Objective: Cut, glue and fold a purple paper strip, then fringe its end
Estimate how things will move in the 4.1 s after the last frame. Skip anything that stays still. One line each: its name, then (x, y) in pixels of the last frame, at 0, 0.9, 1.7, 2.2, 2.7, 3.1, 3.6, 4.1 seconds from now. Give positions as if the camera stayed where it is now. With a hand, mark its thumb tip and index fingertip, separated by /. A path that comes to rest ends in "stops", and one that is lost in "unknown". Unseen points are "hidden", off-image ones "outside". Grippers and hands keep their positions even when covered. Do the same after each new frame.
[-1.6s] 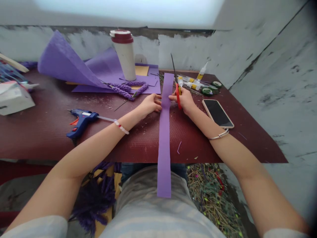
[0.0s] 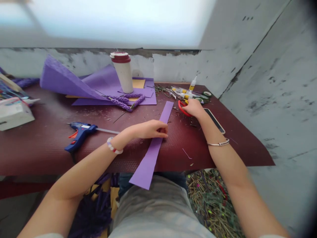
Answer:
purple paper strip: (157, 142) (156, 146) (159, 133) (145, 125) (153, 54) (162, 139) (159, 141) (158, 131)
red and yellow scissors: (182, 104) (186, 105) (189, 108) stops
left hand: (165, 135)/(164, 136) (160, 117)/(158, 116) (160, 112)/(161, 113) (151, 105)/(154, 103) (155, 100)/(162, 94) (160, 141)/(166, 138) (155, 135)/(159, 128) (155, 142)/(161, 129)
right hand: (180, 108)/(182, 108) (186, 109)/(187, 107) (173, 115)/(171, 113) (172, 132)/(174, 139) (185, 158)/(173, 155) (170, 134)/(166, 123) (161, 175)/(154, 144) (154, 157)/(152, 154)

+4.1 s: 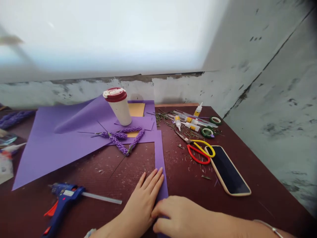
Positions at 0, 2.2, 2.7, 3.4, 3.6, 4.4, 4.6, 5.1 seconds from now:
purple paper strip: (161, 182) (164, 196) (169, 212) (171, 229) (169, 208) (165, 219) (164, 210) (165, 217)
small glue bottle with yellow label: (198, 110) (199, 108) (199, 105) (174, 154) (171, 159) (165, 184) (164, 183) (165, 186)
left hand: (158, 198)/(164, 177) outside/(175, 215) outside/(167, 180) outside/(168, 202) outside/(170, 206) outside outside/(180, 228) outside
right hand: outside/(154, 234) (193, 114)/(198, 109) (192, 110)/(196, 105) (168, 162)/(170, 156) (166, 165)/(167, 160) (161, 198)/(158, 188) (160, 198)/(158, 187) (163, 199)/(160, 189)

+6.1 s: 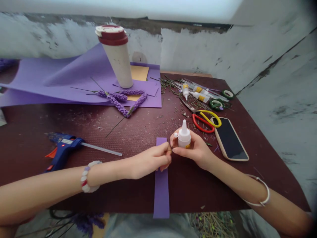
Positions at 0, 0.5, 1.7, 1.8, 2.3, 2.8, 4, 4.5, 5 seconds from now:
purple paper strip: (161, 180) (161, 180) (161, 180) (161, 180) (161, 180) (161, 180) (164, 161) (164, 220) (164, 220)
small glue bottle with yellow label: (184, 138) (190, 136) (188, 140) (189, 141) (188, 140) (189, 141) (179, 138) (190, 167) (191, 203)
left hand: (173, 158)/(168, 159) (184, 146)/(175, 160) (188, 157)/(182, 166) (188, 157)/(183, 166) (189, 159)/(183, 169) (188, 158)/(184, 170) (179, 180)/(181, 188) (168, 174)/(171, 174) (166, 186)/(173, 187)
right hand: (172, 150)/(175, 141) (178, 149)/(180, 136) (179, 158)/(180, 146) (179, 159)/(180, 147) (179, 158)/(180, 148) (178, 158)/(180, 148) (168, 149)/(169, 142) (183, 172)/(184, 163) (186, 209)/(185, 195)

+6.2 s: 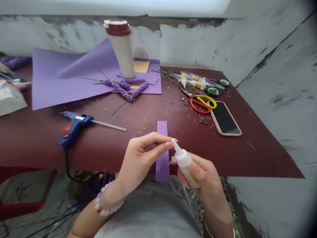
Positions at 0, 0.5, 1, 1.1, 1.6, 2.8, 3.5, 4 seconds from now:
small glue bottle with yellow label: (186, 165) (184, 159) (188, 164) (189, 164) (187, 164) (186, 166) (192, 165) (190, 168)
left hand: (172, 143)/(176, 144) (169, 141)/(173, 144) (169, 142)/(173, 146) (170, 142)/(174, 147) (172, 144)/(172, 148) (172, 142)/(175, 143) (173, 145)/(177, 142) (164, 141)/(171, 146)
right hand: (186, 158)/(172, 168) (179, 160)/(175, 163) (196, 161)/(175, 161) (193, 162)/(178, 162) (185, 159)/(176, 167) (190, 153)/(174, 162) (187, 149)/(181, 170) (192, 157)/(179, 173)

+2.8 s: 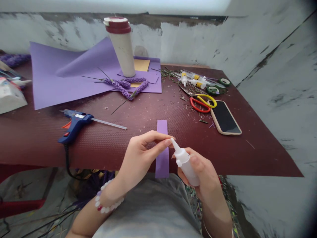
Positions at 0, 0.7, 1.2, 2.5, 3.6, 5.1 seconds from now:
small glue bottle with yellow label: (186, 164) (191, 163) (189, 166) (185, 162) (188, 155) (190, 107)
left hand: (172, 141)/(175, 141) (172, 144)/(177, 140) (164, 139)/(171, 145) (168, 146)/(169, 149) (162, 140)/(163, 142) (167, 144)/(165, 126)
right hand: (189, 151)/(174, 161) (187, 148)/(181, 169) (192, 155)/(179, 171) (172, 166)/(175, 154) (179, 156)/(181, 147) (184, 111)/(184, 102)

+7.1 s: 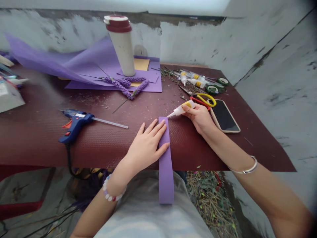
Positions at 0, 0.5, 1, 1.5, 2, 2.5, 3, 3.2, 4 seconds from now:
right hand: (182, 105)/(183, 107) (186, 101)/(187, 102) (182, 107)/(185, 100) (182, 105)/(180, 101) (181, 106)/(181, 103) (180, 105)/(184, 106) (179, 105)/(184, 105) (179, 105)/(183, 105) (183, 103)/(184, 102)

